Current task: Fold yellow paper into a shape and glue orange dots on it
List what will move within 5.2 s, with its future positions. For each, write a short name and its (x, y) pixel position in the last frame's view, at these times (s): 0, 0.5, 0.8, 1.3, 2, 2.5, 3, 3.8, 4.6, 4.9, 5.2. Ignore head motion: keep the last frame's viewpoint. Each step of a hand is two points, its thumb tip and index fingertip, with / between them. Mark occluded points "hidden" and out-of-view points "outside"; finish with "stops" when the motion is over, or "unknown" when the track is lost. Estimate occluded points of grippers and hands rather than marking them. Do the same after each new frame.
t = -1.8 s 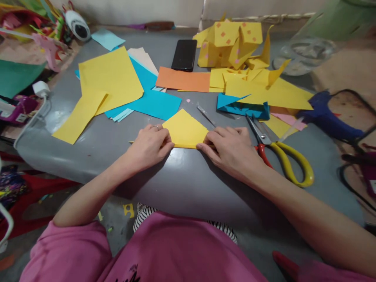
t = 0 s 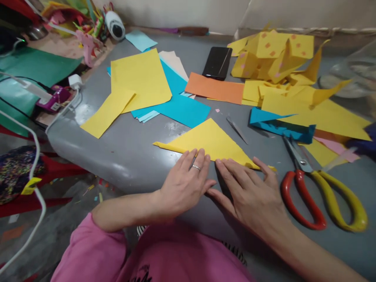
yellow folded paper triangle: (210, 143) (208, 143) (208, 142) (210, 144) (208, 145) (209, 144) (225, 149) (294, 111) (282, 138) (271, 144) (266, 141)
left hand: (214, 180)/(207, 156) (208, 182)/(198, 154) (171, 169)/(162, 143) (220, 197)/(210, 162) (176, 176)/(164, 146) (191, 154)/(191, 152) (207, 152)/(222, 148) (295, 105)/(269, 111) (280, 139)/(266, 141) (270, 120)/(247, 129) (265, 119)/(245, 126)
right hand: (209, 183)/(216, 162) (207, 186)/(214, 162) (205, 186)/(215, 162) (218, 188)/(222, 165) (240, 187)/(251, 164) (243, 170)/(242, 160) (250, 165)/(248, 170) (309, 125)/(277, 113) (267, 166)/(240, 166) (265, 169)/(242, 170) (258, 170)/(234, 170)

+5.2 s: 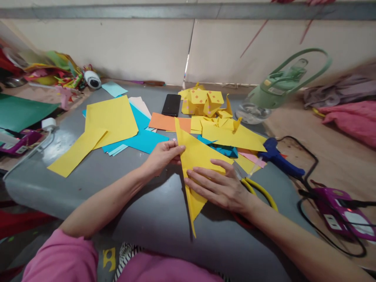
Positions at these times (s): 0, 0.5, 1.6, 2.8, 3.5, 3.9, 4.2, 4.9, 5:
yellow folded paper triangle: (198, 160) (208, 161) (219, 183) (215, 190) (214, 194) (219, 187) (227, 177) (227, 183) (224, 184)
left hand: (191, 145)/(186, 150) (200, 170)/(201, 160) (205, 180)/(199, 178) (206, 182)/(204, 183) (205, 180)/(197, 187) (207, 183)/(201, 185) (209, 191)/(205, 174) (210, 194)/(204, 184) (211, 186)/(207, 177)
right hand: (200, 182)/(184, 186) (203, 170)/(200, 177) (218, 159)/(211, 160) (207, 167)/(209, 167) (206, 168)/(213, 181) (214, 160)/(218, 169) (225, 151)/(228, 157) (225, 154)/(226, 160) (220, 157)/(222, 164)

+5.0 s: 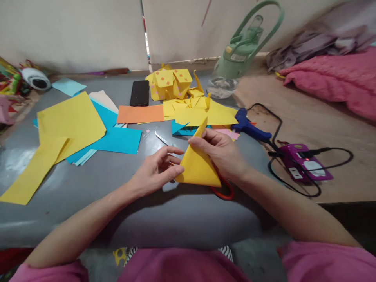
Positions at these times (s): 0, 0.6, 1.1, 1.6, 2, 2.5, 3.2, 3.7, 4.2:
yellow folded paper triangle: (197, 164) (172, 143) (170, 142) (169, 153) (169, 152) (168, 151) (162, 144) (164, 143) (162, 148)
left hand: (185, 170)/(184, 161) (159, 138)/(160, 143) (158, 135)/(159, 139) (162, 139)/(163, 141) (158, 136)/(165, 136) (155, 135)/(161, 135) (178, 158)/(175, 153) (176, 157)/(173, 156) (178, 158)/(175, 153)
right hand: (188, 139)/(194, 144) (181, 152)/(185, 152) (183, 149)/(190, 155) (180, 156)/(187, 163) (181, 155)/(188, 162) (181, 155)/(189, 162) (182, 152)/(185, 158) (183, 150)/(185, 150) (176, 163)/(174, 155)

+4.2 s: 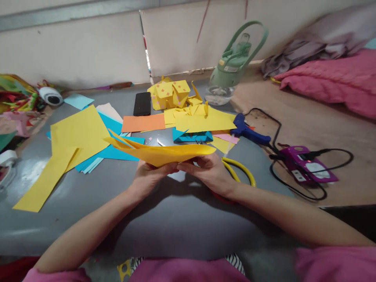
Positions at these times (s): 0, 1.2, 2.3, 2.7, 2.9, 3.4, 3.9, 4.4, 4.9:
yellow folded paper triangle: (163, 155) (147, 159) (169, 147) (163, 145) (171, 147) (178, 147) (173, 161) (165, 164) (163, 160)
scissors with red and yellow handles: (222, 163) (222, 163) (222, 163) (222, 163) (222, 163) (222, 163) (222, 163) (222, 163) (225, 178)
left hand: (178, 163)/(175, 159) (173, 160)/(171, 161) (178, 162)/(177, 166) (176, 160)/(174, 162) (178, 161)/(175, 162) (161, 147)/(168, 140) (166, 153)/(162, 154) (158, 156)/(157, 151) (154, 152)/(154, 149)
right hand: (176, 168)/(174, 161) (198, 150)/(197, 147) (179, 160)/(177, 159) (195, 138)/(199, 142) (218, 115)/(217, 123) (186, 158)/(185, 157) (180, 165)/(173, 151) (199, 172)/(207, 167) (231, 185)/(235, 173)

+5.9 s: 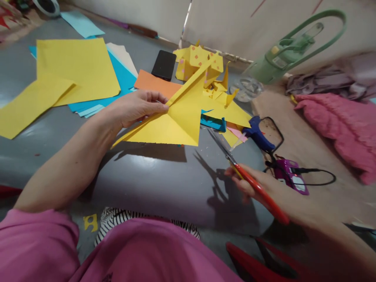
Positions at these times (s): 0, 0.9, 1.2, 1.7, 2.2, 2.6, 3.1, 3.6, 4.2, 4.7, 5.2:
yellow folded paper triangle: (179, 121) (200, 134) (200, 130) (202, 151) (205, 165) (206, 171) (206, 178) (207, 181) (202, 175) (199, 153) (195, 116)
scissors with red and yellow handles: (232, 180) (235, 163) stops
left hand: (169, 110)/(167, 106) (197, 132)/(192, 128) (197, 130)/(189, 126) (192, 147)/(196, 139) (224, 143)/(206, 153) (218, 149)/(202, 155) (214, 147)/(203, 155) (213, 149)/(203, 156) (218, 146)/(203, 155) (201, 147)/(203, 143) (207, 137)/(203, 133)

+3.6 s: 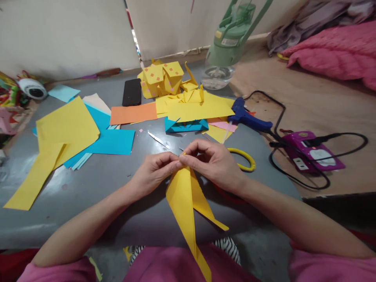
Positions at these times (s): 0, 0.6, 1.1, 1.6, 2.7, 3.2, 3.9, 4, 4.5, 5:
yellow folded paper triangle: (186, 197) (178, 194) (172, 170) (153, 137) (160, 149) (148, 152) (148, 155) (147, 154) (146, 155) (157, 146)
left hand: (184, 161)/(182, 169) (183, 158)/(179, 169) (174, 162)/(179, 155) (171, 153)/(175, 145) (178, 157)/(176, 149) (173, 154)/(172, 149) (174, 158)/(172, 154) (173, 156)/(170, 154) (173, 156)/(171, 154) (175, 153)/(173, 149)
right hand: (179, 157)/(184, 161) (188, 147)/(181, 150) (188, 143)/(193, 144) (198, 133)/(204, 137) (193, 144)/(196, 153) (205, 140)/(191, 141) (197, 148)/(196, 147) (196, 148)/(196, 147) (198, 147)/(195, 145) (194, 142)/(190, 144)

